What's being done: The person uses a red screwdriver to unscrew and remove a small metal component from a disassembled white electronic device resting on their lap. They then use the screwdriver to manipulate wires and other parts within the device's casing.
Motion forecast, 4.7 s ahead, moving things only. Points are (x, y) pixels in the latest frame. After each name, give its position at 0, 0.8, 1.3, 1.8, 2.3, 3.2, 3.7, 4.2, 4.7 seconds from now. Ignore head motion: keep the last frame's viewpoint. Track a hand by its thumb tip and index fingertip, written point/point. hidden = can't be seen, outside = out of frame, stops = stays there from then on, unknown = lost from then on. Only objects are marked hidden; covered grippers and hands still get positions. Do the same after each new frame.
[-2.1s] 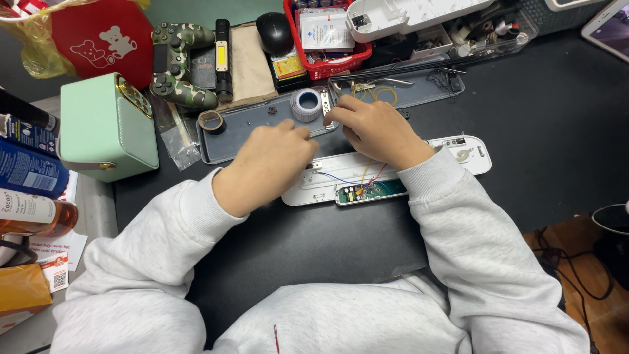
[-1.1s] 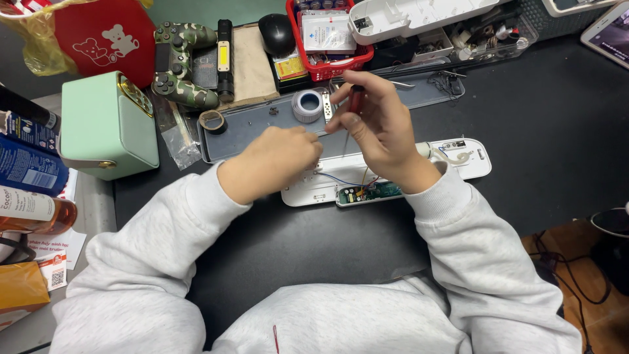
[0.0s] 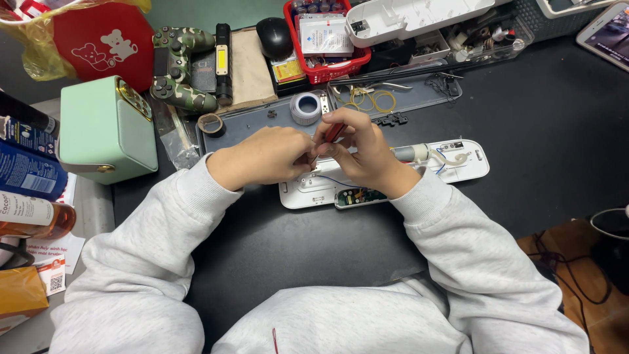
right hand: (321, 142)/(325, 116) (317, 146)/(317, 118) (318, 146)/(319, 121) (315, 146)/(316, 120) (307, 154)/(316, 111) (314, 142)/(316, 106) (331, 138)/(325, 106) (338, 137)/(330, 122) (337, 139)/(329, 125)

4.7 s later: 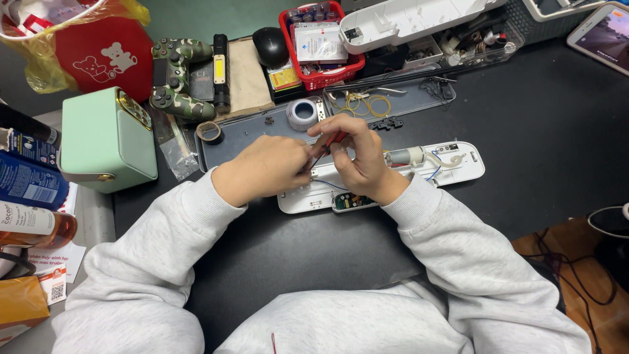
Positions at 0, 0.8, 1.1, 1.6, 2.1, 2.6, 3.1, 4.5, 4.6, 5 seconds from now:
right hand: (332, 143)/(323, 130) (331, 146)/(321, 133) (331, 144)/(320, 133) (327, 142)/(320, 124) (316, 142)/(317, 122) (319, 140)/(319, 120) stops

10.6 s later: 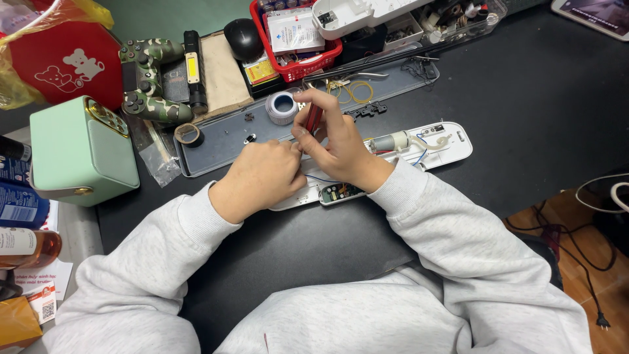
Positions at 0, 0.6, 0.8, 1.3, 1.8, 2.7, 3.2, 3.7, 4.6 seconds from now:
left hand: (302, 170)/(286, 159) (304, 167)/(283, 164) (303, 168)/(284, 164) (302, 168)/(287, 160) (299, 170)/(291, 156) (290, 169)/(281, 165) (285, 168)/(278, 164) (286, 168)/(280, 163) (292, 168)/(281, 162)
right hand: (298, 128)/(299, 96) (299, 129)/(298, 99) (299, 128)/(297, 99) (298, 125)/(299, 91) (299, 123)/(303, 84) (306, 123)/(307, 93) (308, 120)/(310, 89) (308, 121)/(309, 91) (301, 126)/(301, 98)

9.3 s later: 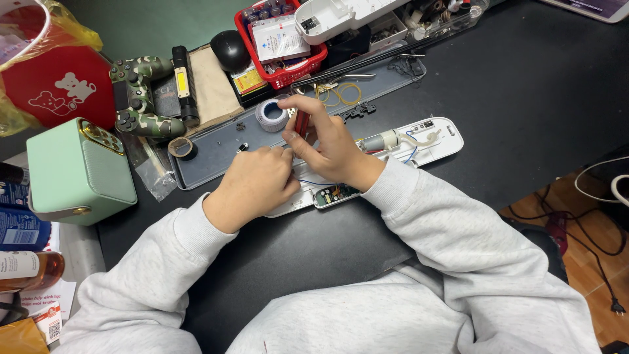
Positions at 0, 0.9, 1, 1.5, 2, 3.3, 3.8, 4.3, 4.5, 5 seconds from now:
left hand: (291, 174)/(282, 163) (289, 174)/(282, 160) (289, 174)/(282, 161) (292, 175)/(284, 161) (298, 176)/(286, 169) (276, 175)/(274, 172) (269, 174)/(269, 170) (261, 179)/(263, 173) (264, 183)/(270, 176) (268, 185)/(277, 174)

